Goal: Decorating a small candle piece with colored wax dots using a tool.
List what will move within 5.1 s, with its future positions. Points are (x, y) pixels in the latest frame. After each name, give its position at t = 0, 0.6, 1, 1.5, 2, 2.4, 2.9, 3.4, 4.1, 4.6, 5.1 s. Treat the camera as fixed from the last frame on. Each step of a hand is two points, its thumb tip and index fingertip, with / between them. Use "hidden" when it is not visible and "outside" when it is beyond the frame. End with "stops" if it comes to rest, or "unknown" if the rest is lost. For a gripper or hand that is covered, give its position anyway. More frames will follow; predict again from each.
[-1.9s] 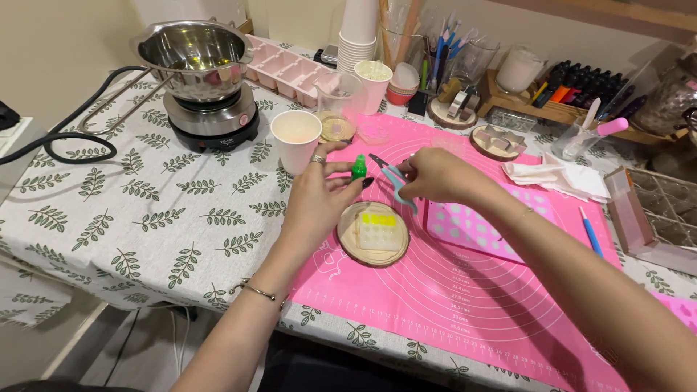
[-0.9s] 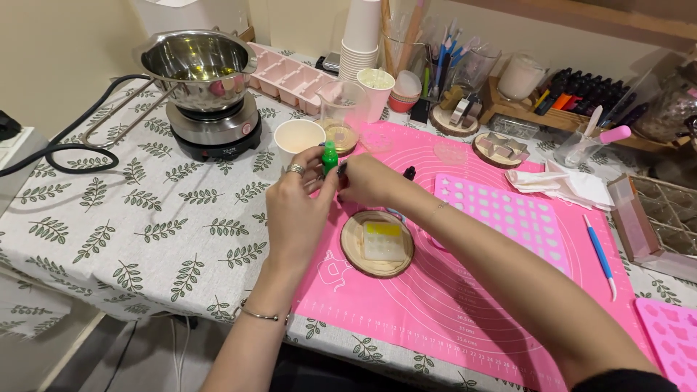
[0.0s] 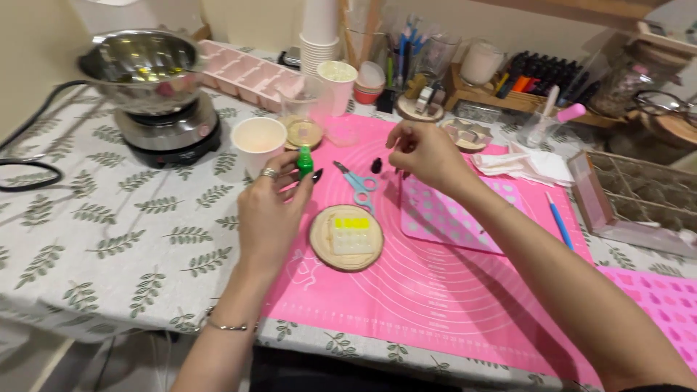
green dye bottle: (305, 163) (314, 168) (314, 170) (343, 181) (369, 187) (390, 195) (369, 204) (362, 208) stops
left hand: (310, 177)/(298, 158) (318, 182)/(307, 159) (317, 182)/(308, 159) (338, 195)/(335, 171) (364, 207)/(361, 164) (300, 157)/(290, 138) (301, 157)/(299, 144) (304, 158)/(302, 149) stops
right hand: (395, 157)/(393, 148) (498, 128)/(499, 127) (495, 123)/(497, 123) (380, 185)/(363, 174) (386, 189)/(367, 188) (409, 198)/(390, 186) (375, 210)/(365, 190) (366, 213)/(360, 193) (367, 214)/(364, 197) stops

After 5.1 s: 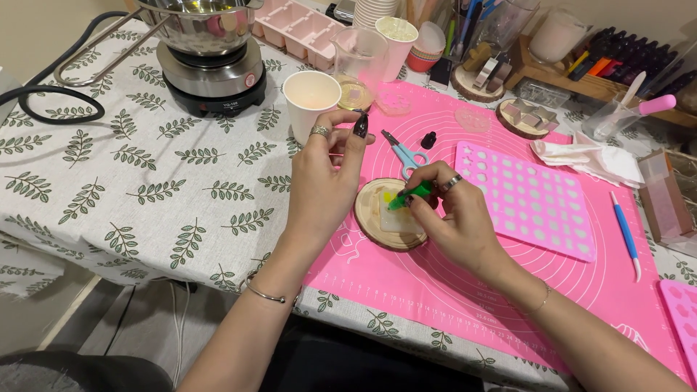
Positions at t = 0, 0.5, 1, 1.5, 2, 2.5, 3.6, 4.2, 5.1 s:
green dye bottle: (412, 194) (412, 194) (420, 194) (421, 195) (421, 196) (423, 195) (429, 197) stops
right hand: (415, 200)/(414, 187) (415, 200)/(414, 188) (424, 198)/(424, 187) (424, 200)/(424, 189) (423, 201)/(424, 190) (425, 200)/(425, 190) (431, 201)/(431, 192) stops

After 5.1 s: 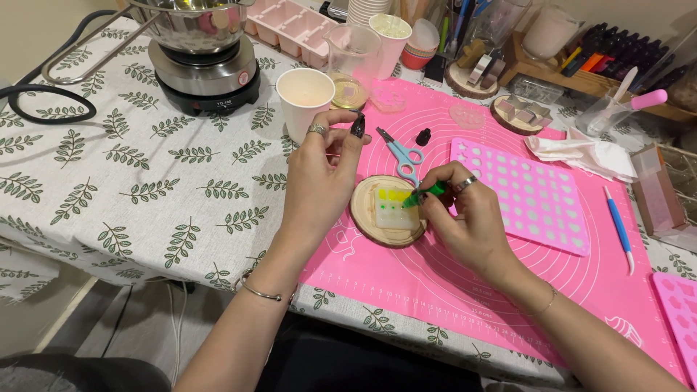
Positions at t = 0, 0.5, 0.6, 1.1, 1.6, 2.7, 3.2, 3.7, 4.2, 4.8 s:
green dye bottle: (425, 194) (443, 184) (455, 169) (448, 174) (442, 183) (436, 189) (436, 190) (442, 186) (477, 163) (502, 144)
left hand: (356, 134)/(352, 119) (356, 135)/(353, 121) (356, 135)/(354, 121) (359, 140)/(356, 126) (359, 141)/(358, 128) (359, 141)/(359, 128) (360, 141)/(359, 129) (361, 141)/(360, 130) (368, 140)/(368, 126) (382, 130)/(396, 110)
right hand: (427, 196)/(425, 190) (445, 187)/(445, 177) (469, 173)/(468, 163) (458, 179)/(450, 182) (432, 180)/(444, 194) (426, 185)/(439, 198) (424, 185)/(440, 200) (434, 179)/(446, 193) (496, 152)/(485, 175) (512, 150)/(500, 133)

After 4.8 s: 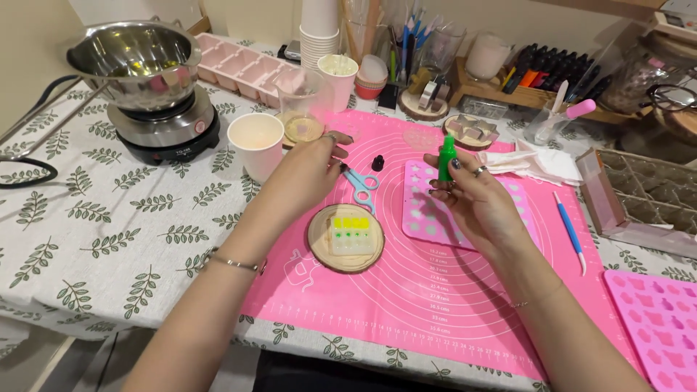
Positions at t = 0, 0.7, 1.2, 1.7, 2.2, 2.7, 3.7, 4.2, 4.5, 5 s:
green dye bottle: (446, 160) (442, 163) (429, 179) (414, 190) (412, 188) (416, 182) (433, 170) (584, 55) (528, 49) (495, 76)
black bottle cap: (378, 163) (394, 147) (415, 165) (407, 172) (406, 172) (408, 164) (432, 143) (591, 38) (540, 32) (503, 59)
left hand: (334, 159)/(345, 139) (389, 155)/(387, 139) (406, 161)/(407, 154) (406, 165)/(424, 149) (412, 169)/(411, 110) (401, 168)/(405, 122) (396, 156)/(382, 104) (355, 138)/(350, 107) (358, 144)/(353, 110) (352, 141)/(347, 110)
right hand: (455, 165)/(444, 150) (440, 179)/(440, 159) (419, 190)/(430, 172) (423, 193)/(412, 183) (420, 195)/(408, 185) (420, 195)/(411, 183) (441, 175)/(424, 166) (573, 62)/(579, 55) (530, 49)/(535, 41) (489, 80)/(506, 69)

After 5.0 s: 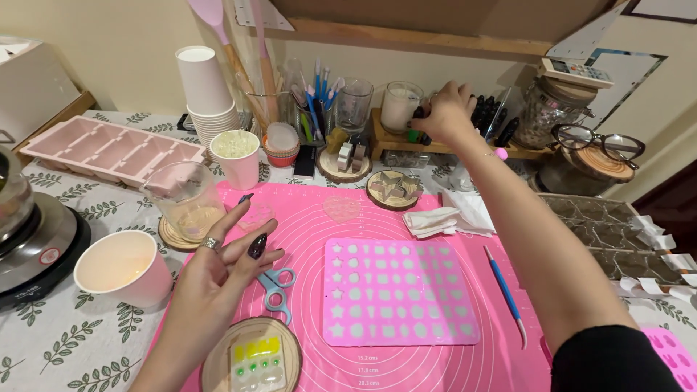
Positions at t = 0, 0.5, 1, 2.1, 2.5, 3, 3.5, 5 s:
green dye bottle: (414, 132) (430, 131) stops
black bottle cap: (419, 113) (434, 117) stops
red dye bottle: hidden hidden (458, 130) (435, 168) (449, 235) (440, 210) (426, 207) (434, 211)
left hand: (253, 250)/(247, 206) (235, 244)/(229, 202) (242, 250)/(240, 200) (306, 237)/(299, 188) (436, 244)/(426, 209) (421, 215)/(425, 194) (406, 217)/(409, 199) (396, 219)/(411, 213)
right hand: (413, 129)/(427, 116) (535, 92)/(539, 89) (483, 107)/(482, 100) (454, 148)/(449, 137) (460, 210)/(446, 198) (479, 110)/(471, 102) (463, 119)/(463, 106) (447, 117)/(431, 124)

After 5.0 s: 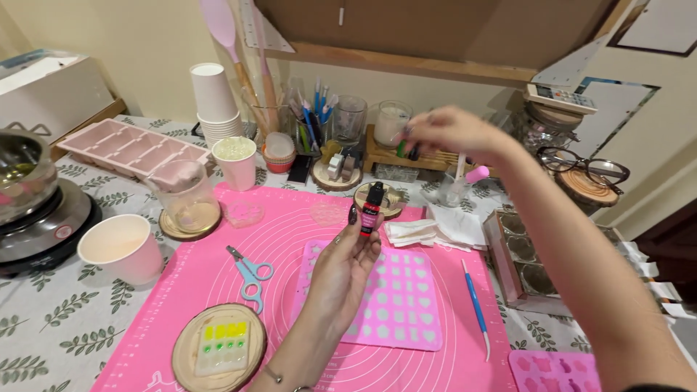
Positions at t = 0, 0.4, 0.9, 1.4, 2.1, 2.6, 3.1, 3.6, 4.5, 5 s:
red dye bottle: (371, 212) (438, 131) (439, 138) stops
blue dye bottle: hidden hidden hidden (467, 153) (429, 125) (405, 174) (410, 146) (360, 241) (419, 203) (387, 223)
left hand: (353, 222)/(370, 218) (352, 222)/(366, 212) (346, 221)/(365, 208) (338, 215)/(361, 213) (346, 218)/(364, 209) (353, 220)/(371, 206) (348, 215)/(368, 202) (293, 206)/(351, 180) (269, 211)/(337, 182) (277, 207)/(339, 180)
right hand: (411, 133)/(400, 139) (442, 130)/(435, 121) (443, 132)/(444, 121) (475, 143)/(485, 136) (458, 111)/(440, 103) (428, 156)/(405, 151) (437, 126)/(425, 128) (376, 260)/(376, 236) (417, 240)/(421, 218) (402, 250)/(397, 228)

